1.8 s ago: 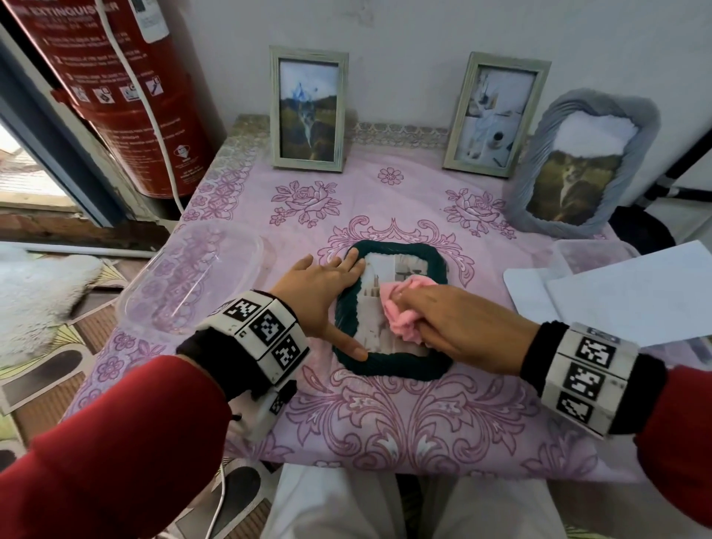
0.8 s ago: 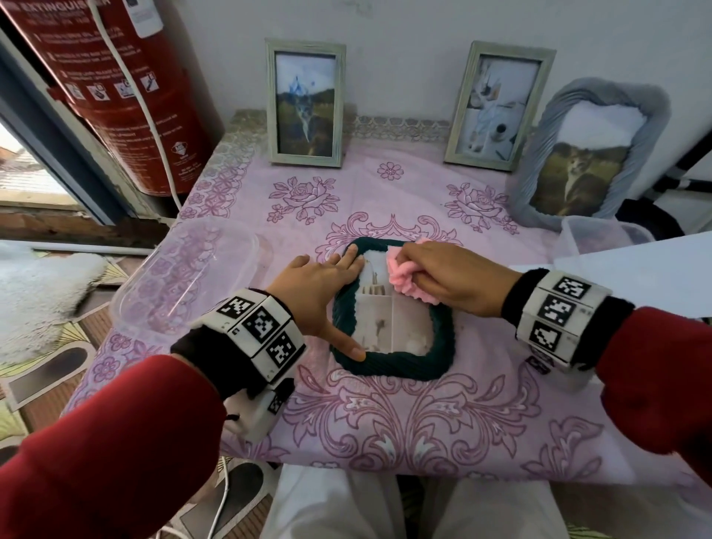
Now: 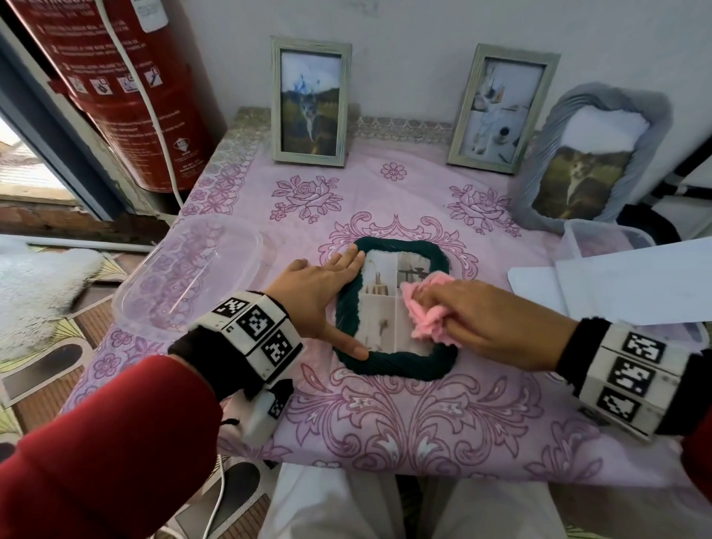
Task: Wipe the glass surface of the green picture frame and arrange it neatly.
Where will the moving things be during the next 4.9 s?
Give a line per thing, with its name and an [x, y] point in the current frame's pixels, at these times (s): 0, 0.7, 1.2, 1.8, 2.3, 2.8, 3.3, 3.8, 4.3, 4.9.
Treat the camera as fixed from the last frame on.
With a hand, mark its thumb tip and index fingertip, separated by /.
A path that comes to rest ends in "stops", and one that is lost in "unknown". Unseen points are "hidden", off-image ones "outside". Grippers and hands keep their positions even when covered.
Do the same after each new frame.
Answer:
pink cloth: [428, 308] [405, 353] [424, 277] [405, 336] [392, 299] [398, 311] [401, 314] [406, 306] [390, 288] [287, 223]
left hand: [363, 357]/[366, 249] [364, 355]/[367, 249] [365, 357]/[369, 250] [364, 356]/[367, 249] [364, 354]/[368, 251] [365, 354]/[364, 251] [393, 289]/[380, 250] [403, 293]/[373, 270] [381, 276]/[366, 246] [289, 233]/[291, 191]
right hand: [431, 315]/[426, 318] [412, 361]/[408, 367] [420, 282]/[422, 283] [408, 345]/[398, 340] [387, 313]/[382, 297] [412, 310]/[385, 298] [416, 280]/[399, 289] [455, 289]/[436, 266] [431, 310]/[446, 278] [425, 318]/[440, 283]

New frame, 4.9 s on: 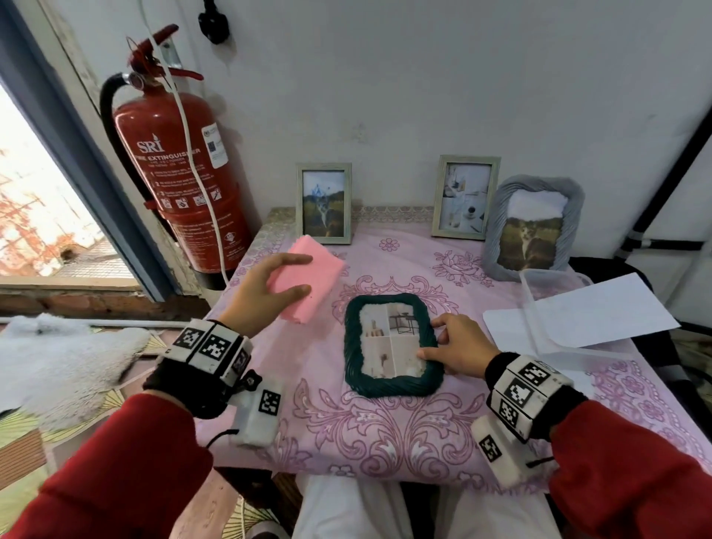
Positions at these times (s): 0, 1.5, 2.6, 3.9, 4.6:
green braided picture frame: [393, 345] [392, 344] [392, 344] [423, 309] [407, 248]
pink cloth: [307, 278] [256, 337] [242, 339] stops
left hand: [308, 287]/[310, 259] [249, 333]/[230, 303] [364, 335]/[345, 308] [389, 306]/[375, 269] [385, 238]/[364, 204]
right hand: [415, 351]/[426, 324] [417, 352]/[428, 323] [417, 353]/[428, 323] [464, 281]/[461, 281] [434, 241]/[440, 227]

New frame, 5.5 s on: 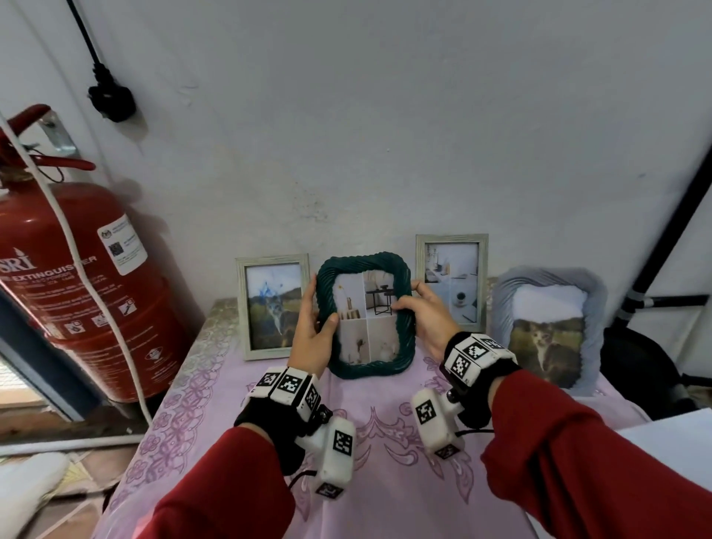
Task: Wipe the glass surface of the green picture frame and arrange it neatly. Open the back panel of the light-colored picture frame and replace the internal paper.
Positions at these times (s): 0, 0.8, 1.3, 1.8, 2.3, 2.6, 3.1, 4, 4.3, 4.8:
green braided picture frame: [366, 316] [368, 332] [369, 330] [368, 331] [371, 333] [362, 333] stops
left hand: [335, 316]/[317, 277] [335, 334]/[316, 293] [336, 339]/[312, 302] [333, 356]/[319, 325] [335, 363]/[320, 326] [324, 359]/[306, 324] [241, 326]/[253, 298] [228, 269]/[224, 248] [248, 277]/[239, 250] [234, 273]/[231, 251]
right hand: [393, 306]/[397, 296] [403, 307]/[406, 305] [408, 315]/[411, 302] [412, 339]/[413, 313] [419, 346]/[417, 313] [423, 331]/[429, 295] [373, 297]/[359, 285] [297, 257]/[299, 241] [306, 259]/[306, 254] [296, 257]/[298, 248]

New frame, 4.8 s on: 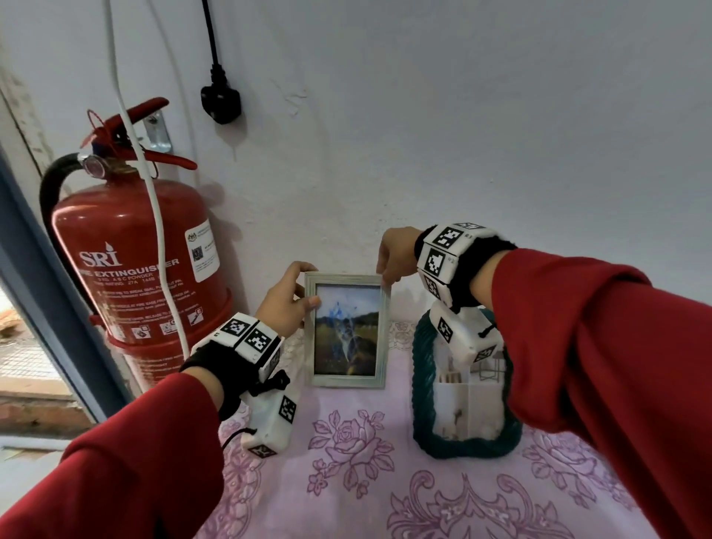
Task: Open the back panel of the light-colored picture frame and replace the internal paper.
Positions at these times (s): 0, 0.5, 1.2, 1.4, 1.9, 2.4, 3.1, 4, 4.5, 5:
light wooden frame with cat photo: [346, 330] [359, 274] outside outside outside outside outside outside stops
left hand: [315, 295]/[317, 271] [299, 220]/[301, 182] [646, 377]/[574, 243] outside outside outside outside/[474, 506] outside outside outside
right hand: [385, 286]/[385, 276] [413, 191]/[410, 180] outside outside outside outside/[682, 505] outside outside outside outside

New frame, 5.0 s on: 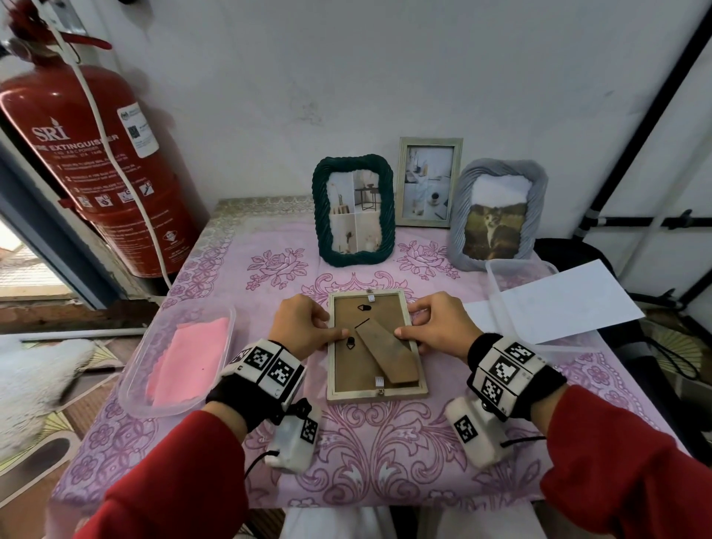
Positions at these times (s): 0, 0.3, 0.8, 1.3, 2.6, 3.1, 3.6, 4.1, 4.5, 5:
left hand: [347, 331]/[327, 322] [343, 327]/[325, 320] [334, 322]/[324, 321] [332, 322]/[325, 320] [373, 408]/[381, 372] [373, 408]/[378, 373] [373, 407]/[382, 371] [372, 407]/[368, 383] [370, 409]/[365, 392] [369, 409]/[359, 396]
right hand: [396, 334]/[404, 314] [398, 328]/[407, 311] [404, 327]/[409, 312] [407, 327]/[410, 312] [362, 298]/[375, 292] [368, 298]/[373, 293] [376, 297]/[373, 291] stops

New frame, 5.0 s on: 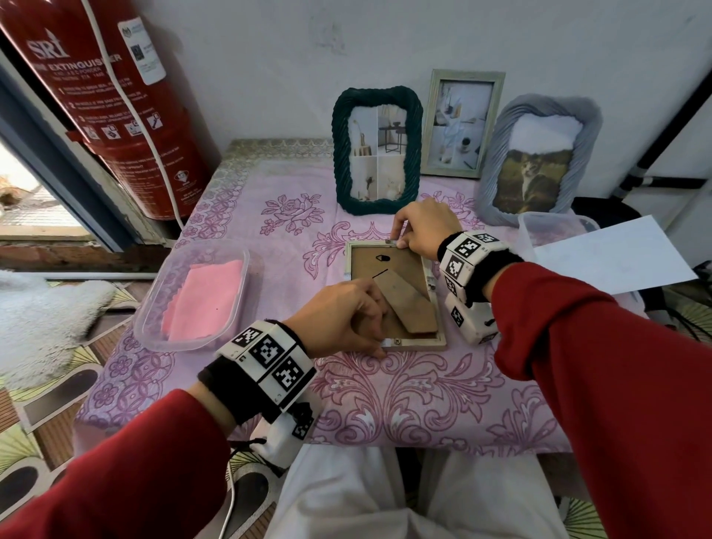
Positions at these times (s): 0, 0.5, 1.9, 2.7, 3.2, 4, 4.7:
brown back panel with stand: [394, 292] [395, 298] [365, 284] [311, 292] [310, 295] [305, 275] [305, 275]
left hand: [384, 358]/[375, 344] [373, 298]/[370, 286] [334, 279]/[333, 266] [278, 304]/[276, 273] [331, 312]/[328, 276] [381, 328]/[379, 254] [381, 344]/[383, 257]
right hand: [399, 246]/[392, 241] [406, 254]/[399, 238] [431, 300]/[438, 265] [431, 311]/[437, 265] stops

